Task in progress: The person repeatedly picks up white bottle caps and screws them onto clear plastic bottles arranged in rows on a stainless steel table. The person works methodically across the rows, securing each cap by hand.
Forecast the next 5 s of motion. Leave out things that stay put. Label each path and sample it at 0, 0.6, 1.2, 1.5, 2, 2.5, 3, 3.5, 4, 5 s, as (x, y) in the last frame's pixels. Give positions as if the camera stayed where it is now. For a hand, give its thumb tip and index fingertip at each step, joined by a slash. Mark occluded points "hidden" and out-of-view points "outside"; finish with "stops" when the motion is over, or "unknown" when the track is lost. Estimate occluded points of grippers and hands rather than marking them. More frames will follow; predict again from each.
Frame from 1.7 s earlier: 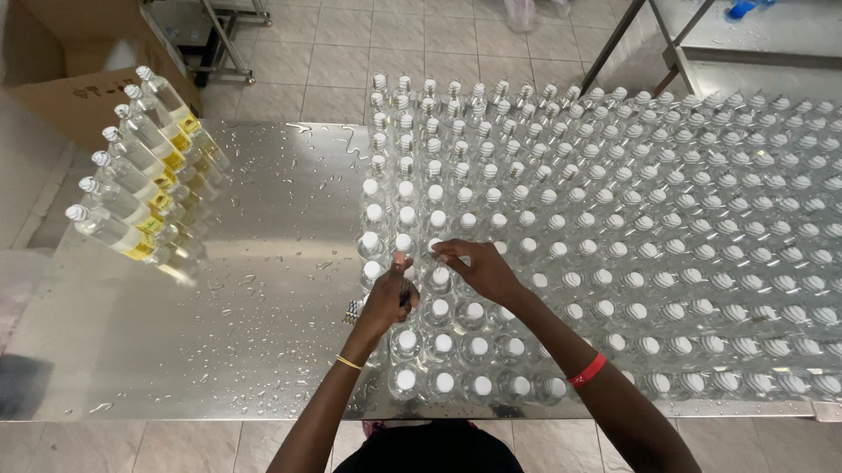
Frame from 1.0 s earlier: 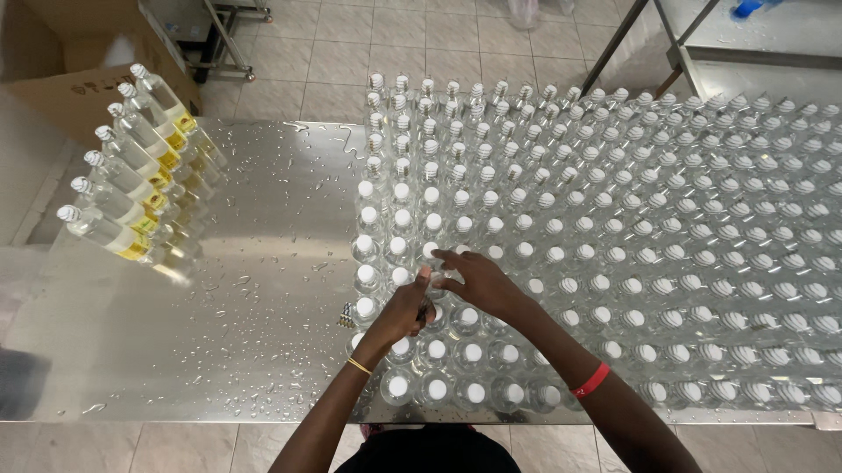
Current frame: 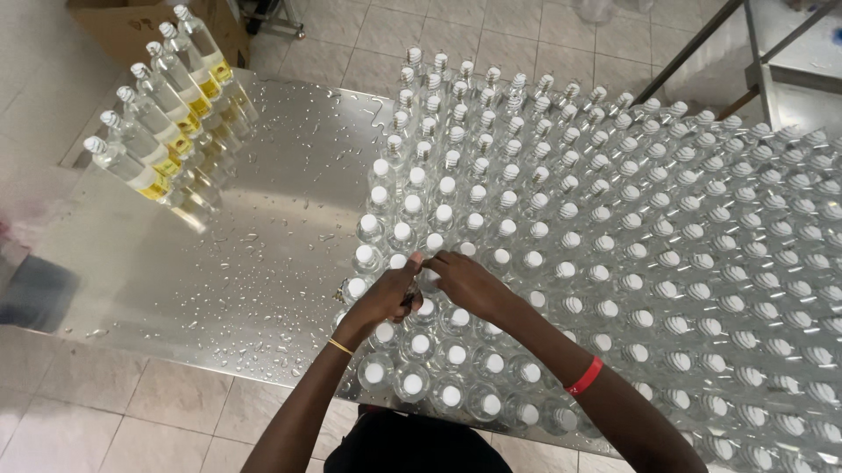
bundle of dark printed seal sleeves: (408, 301) (386, 275) (383, 258) (403, 250) (410, 259) (408, 254) (417, 227) (410, 220) (412, 224) (428, 226)
clear cap seal sleeve: hidden hidden (419, 220) (425, 233) (430, 235) (427, 232) hidden hidden hidden hidden
clear cap seal sleeve: hidden hidden hidden hidden hidden hidden (426, 199) (430, 198) (428, 198) (442, 207)
left hand: (417, 254)/(428, 293) (383, 225)/(412, 258) (381, 214)/(405, 231) (400, 205)/(426, 232) (413, 215)/(431, 245) (412, 212)/(423, 267) (412, 186)/(440, 205) (408, 183)/(430, 207) (418, 174)/(435, 214) (432, 193)/(446, 211)
right hand: (435, 285)/(424, 269) (388, 268)/(393, 240) (429, 227)/(427, 209) (431, 237)/(425, 226) (433, 248)/(427, 217) (430, 245)/(428, 222) (429, 211)/(430, 190) (452, 192)/(446, 175) (433, 206)/(421, 186) (450, 208)/(438, 196)

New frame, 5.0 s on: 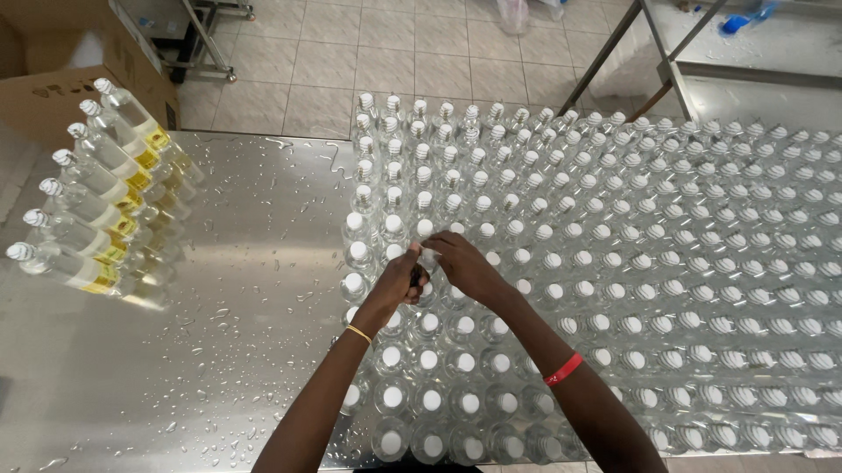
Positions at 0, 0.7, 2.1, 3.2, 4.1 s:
bundle of dark printed seal sleeves: (416, 276) (403, 274) (411, 245) (392, 229) (364, 231)
left hand: (415, 244)/(430, 256) (403, 236)/(419, 252) (410, 209)/(423, 226) (393, 188)/(408, 231) (358, 189)/(387, 213)
right hand: (436, 256)/(422, 246) (428, 275)/(416, 251) (429, 229)/(421, 212) (420, 233)/(414, 219) (368, 215)/(367, 191)

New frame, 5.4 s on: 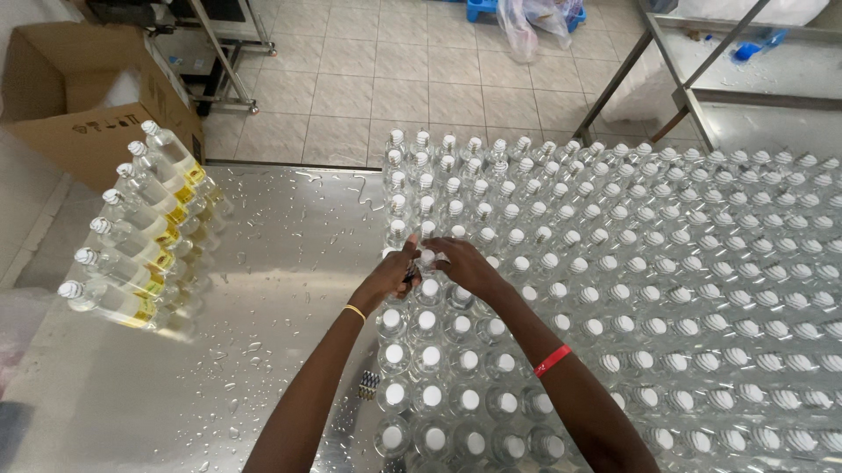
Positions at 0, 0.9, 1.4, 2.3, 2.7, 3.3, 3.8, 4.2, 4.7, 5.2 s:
bundle of dark printed seal sleeves: (410, 273) (402, 285) (399, 313) (412, 309) (412, 311) (414, 310) (408, 309) (408, 310) (379, 320) (391, 330)
clear cap seal sleeve: hidden (407, 259) (415, 286) (428, 285) (433, 279) (432, 283) (424, 285) hidden hidden hidden
left hand: (413, 233)/(420, 257) (394, 241)/(428, 269) (411, 269)/(417, 301) (421, 278)/(424, 301) (422, 280)/(426, 302) (426, 277)/(429, 298) (418, 274)/(419, 303) (417, 276)/(419, 301) (382, 276)/(397, 296) (391, 288)/(424, 311)
right hand: (432, 266)/(422, 244) (410, 272)/(408, 251) (413, 294)/(408, 276) (424, 290)/(420, 277) (424, 294)/(420, 269) (427, 297)/(421, 271) (426, 297)/(421, 280) (418, 268)/(413, 245) (394, 292)/(408, 244) (397, 335)/(396, 299)

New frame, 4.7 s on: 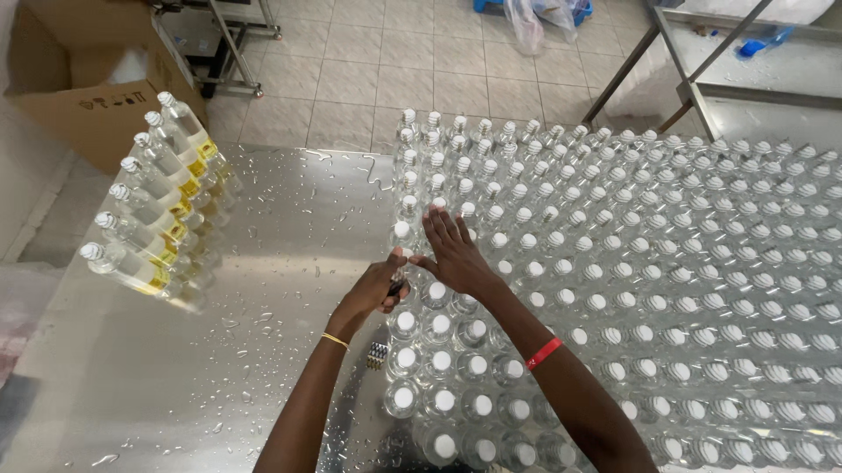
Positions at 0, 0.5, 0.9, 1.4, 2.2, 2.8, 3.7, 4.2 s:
bundle of dark printed seal sleeves: (396, 288) (411, 292) (419, 316) (415, 308) (425, 310) (422, 318) (405, 336) (421, 352)
clear cap seal sleeve: hidden (419, 274) (428, 286) (431, 282) (440, 290) hidden hidden hidden
clear cap seal sleeve: hidden hidden hidden hidden hidden (428, 297) (430, 309) (442, 327)
left hand: (401, 244)/(412, 267) (414, 251)/(442, 277) (424, 274)/(434, 304) (414, 276)/(428, 285) (432, 274)/(436, 305) (422, 277)/(445, 298) (412, 304)/(425, 315) (429, 322)/(440, 334)
right hand: (410, 262)/(424, 218) (417, 297)/(416, 264) (434, 295)/(428, 272) (443, 285)/(428, 273) (439, 302)/(435, 285) (427, 315)/(424, 291) (444, 321)/(436, 304) (446, 328)/(435, 316)

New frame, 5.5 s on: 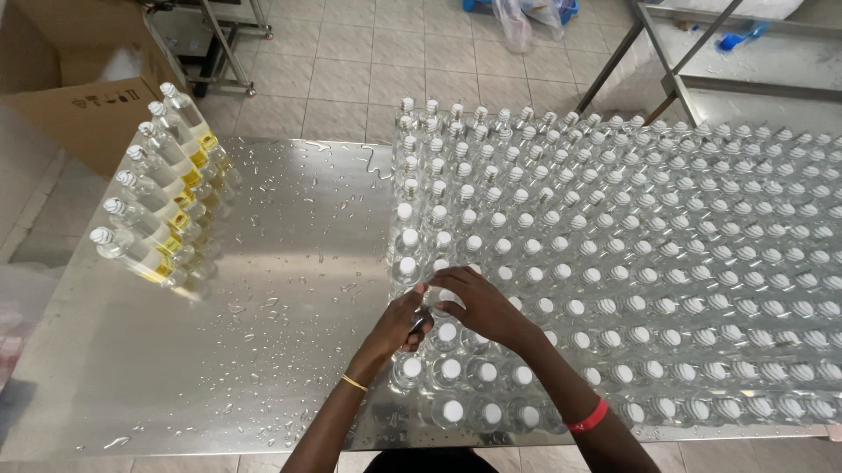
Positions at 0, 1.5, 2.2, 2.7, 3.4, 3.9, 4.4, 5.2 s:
bundle of dark printed seal sleeves: (418, 322) (424, 356) (429, 365) (454, 403) (431, 415) (449, 432) (432, 428) outside
left hand: (421, 282)/(433, 290) (434, 321)/(436, 358) (425, 313)/(446, 317) (452, 355)/(479, 357) (425, 383)/(440, 366) (453, 386)/(455, 431) (422, 389)/(440, 370) (436, 439)/(476, 461)
right hand: (438, 306)/(429, 285) (443, 345)/(441, 322) (437, 370)/(433, 337) (463, 393)/(455, 366) (459, 375)/(441, 363) (459, 382)/(446, 362) (454, 412)/(443, 381) (452, 446)/(438, 434)

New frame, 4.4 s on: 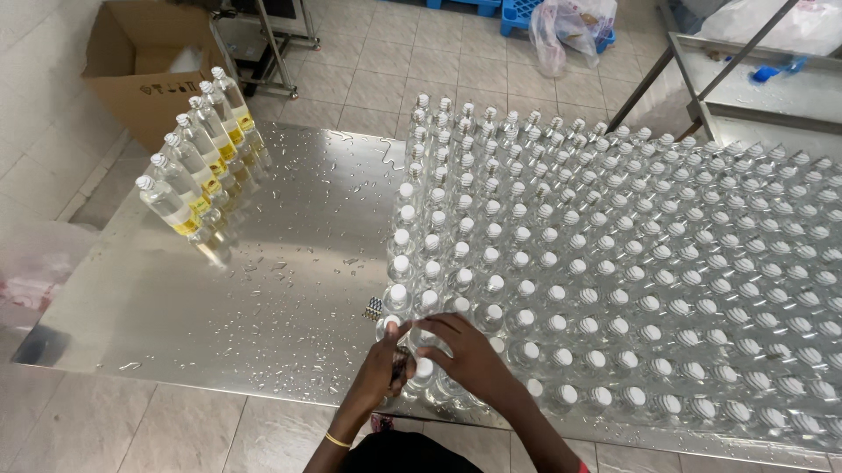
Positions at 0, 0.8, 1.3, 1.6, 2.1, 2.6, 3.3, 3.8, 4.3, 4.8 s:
bundle of dark printed seal sleeves: (399, 367) (400, 412) (392, 400) (407, 407) (408, 409) (407, 409) (382, 415) (348, 354) (350, 342) (359, 344)
clear cap seal sleeve: hidden (407, 382) (409, 361) (421, 370) (421, 367) (420, 370) hidden hidden hidden hidden
clear cap seal sleeve: hidden hidden hidden hidden hidden hidden (389, 387) (363, 326) (372, 310) (381, 314)
left hand: (392, 325)/(416, 321) (396, 363)/(434, 398) (385, 367)/(410, 356) (404, 373)/(414, 407) (405, 378)/(423, 361) (404, 377)/(419, 359) (377, 374)/(400, 402) (353, 315)/(383, 336) (352, 313)/(380, 308) (361, 320)/(384, 309)
right hand: (418, 350)/(414, 325) (412, 378)/(401, 368) (430, 364)/(419, 354) (431, 374)/(419, 354) (423, 377)/(417, 352) (421, 379)/(412, 357) (391, 393)/(382, 373) (371, 328)/(366, 312) (381, 311)/(377, 301) (377, 327)/(382, 301)

